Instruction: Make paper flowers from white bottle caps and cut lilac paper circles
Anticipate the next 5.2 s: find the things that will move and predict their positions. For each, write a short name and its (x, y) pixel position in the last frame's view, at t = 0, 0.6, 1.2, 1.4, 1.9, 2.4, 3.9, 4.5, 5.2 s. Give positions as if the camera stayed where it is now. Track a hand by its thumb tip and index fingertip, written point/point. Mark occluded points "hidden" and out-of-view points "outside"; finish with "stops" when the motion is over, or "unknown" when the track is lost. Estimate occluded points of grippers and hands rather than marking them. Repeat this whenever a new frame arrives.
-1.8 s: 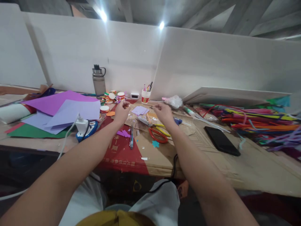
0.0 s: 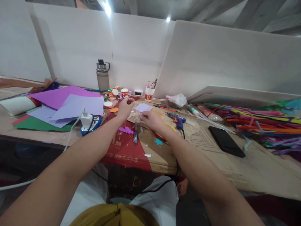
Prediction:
utility knife: (136, 134) (136, 134) (136, 134) (137, 136) (145, 118) (147, 120) stops
magenta paper scrap: (126, 130) (126, 130) (126, 130) (126, 130) (126, 130) (126, 130) (124, 130) (124, 134) (122, 136)
right hand: (142, 115)/(143, 120) (147, 111)/(147, 116) (131, 124)/(134, 123) (135, 131)/(134, 125) (149, 119)/(148, 120) (126, 127)/(130, 128) (129, 133)/(128, 131) (129, 132)/(128, 131) (129, 137)/(129, 135)

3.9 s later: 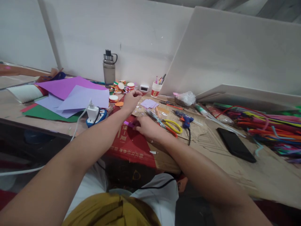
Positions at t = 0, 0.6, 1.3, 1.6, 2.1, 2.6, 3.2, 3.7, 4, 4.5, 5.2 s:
magenta paper scrap: (129, 124) (130, 128) (127, 131) (129, 125) (128, 128) stops
left hand: (141, 97)/(141, 95) (141, 97)/(142, 95) (142, 97)/(142, 96) (140, 89)/(142, 88) (142, 91)/(145, 90) (143, 93)/(145, 93) (143, 93)/(146, 93) (144, 94)/(146, 94) stops
right hand: (135, 128)/(133, 126) (134, 127)/(133, 126) (134, 132)/(134, 130) (133, 129)/(133, 126) (140, 119)/(137, 119) (140, 121)/(138, 121) (145, 123)/(137, 123) (152, 128)/(145, 133) (150, 129)/(143, 133) (153, 139)/(148, 143) (154, 152)/(149, 152)

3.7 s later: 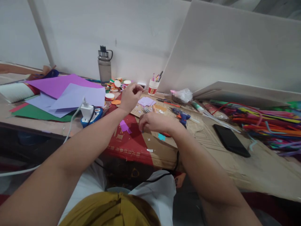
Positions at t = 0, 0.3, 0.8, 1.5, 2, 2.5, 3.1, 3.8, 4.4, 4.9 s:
orange pencil: (154, 109) (154, 109) (154, 109) (154, 109) (154, 109) (154, 109) (154, 109) (155, 107) (155, 106) (157, 99)
left hand: (140, 92)/(142, 91) (140, 92)/(143, 91) (140, 93)/(143, 92) (141, 93)/(143, 92) (141, 93)/(143, 92) (140, 92)/(143, 91) (140, 91)/(142, 90) (155, 98)/(151, 104) (149, 98)/(147, 101) (142, 92)/(140, 94)
right hand: (148, 126)/(141, 132) (146, 127)/(139, 131) (149, 137)/(144, 141) (150, 150)/(145, 150) (148, 137)/(146, 141) (147, 149)/(144, 150) (151, 126)/(145, 124) (149, 105)/(151, 100) (153, 111)/(154, 110) (156, 101)/(154, 100)

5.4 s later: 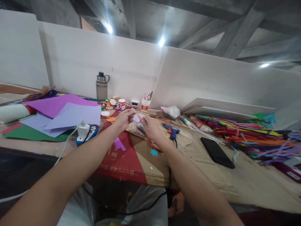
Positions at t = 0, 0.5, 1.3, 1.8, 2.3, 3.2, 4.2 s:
orange pencil: (141, 117) (142, 118) (143, 116) (152, 122) hidden hidden (154, 123)
left hand: (135, 110)/(134, 111) (139, 112)/(137, 114) (137, 109)/(136, 113) (131, 109)/(130, 111) (132, 110)/(132, 112) (134, 111)/(134, 113) (137, 115)/(137, 117)
right hand: (142, 120)/(140, 123) (142, 120)/(141, 124) (144, 119)/(141, 121) (154, 126)/(154, 122) unknown

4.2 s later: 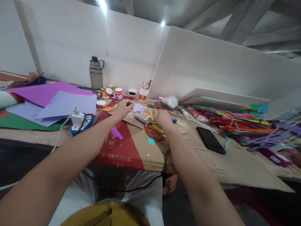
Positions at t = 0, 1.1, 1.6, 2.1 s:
blue hot glue gun: (174, 121) (174, 121) (167, 116) (174, 115)
left hand: (134, 105)/(134, 106) (135, 107)/(135, 110) (140, 116)/(139, 118) (142, 124)/(139, 126)
right hand: (157, 117)/(158, 115) (152, 116)/(155, 114) (167, 117)/(169, 115) (175, 120)/(177, 115)

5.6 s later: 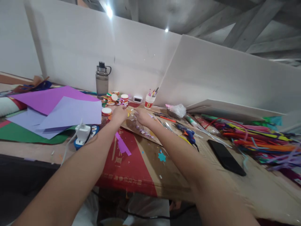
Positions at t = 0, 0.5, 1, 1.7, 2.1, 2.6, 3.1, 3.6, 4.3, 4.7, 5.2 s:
right hand: (135, 114)/(133, 111) (131, 116)/(130, 118) (134, 126)/(131, 126) (132, 118)/(132, 117) (135, 130)/(133, 131) unknown

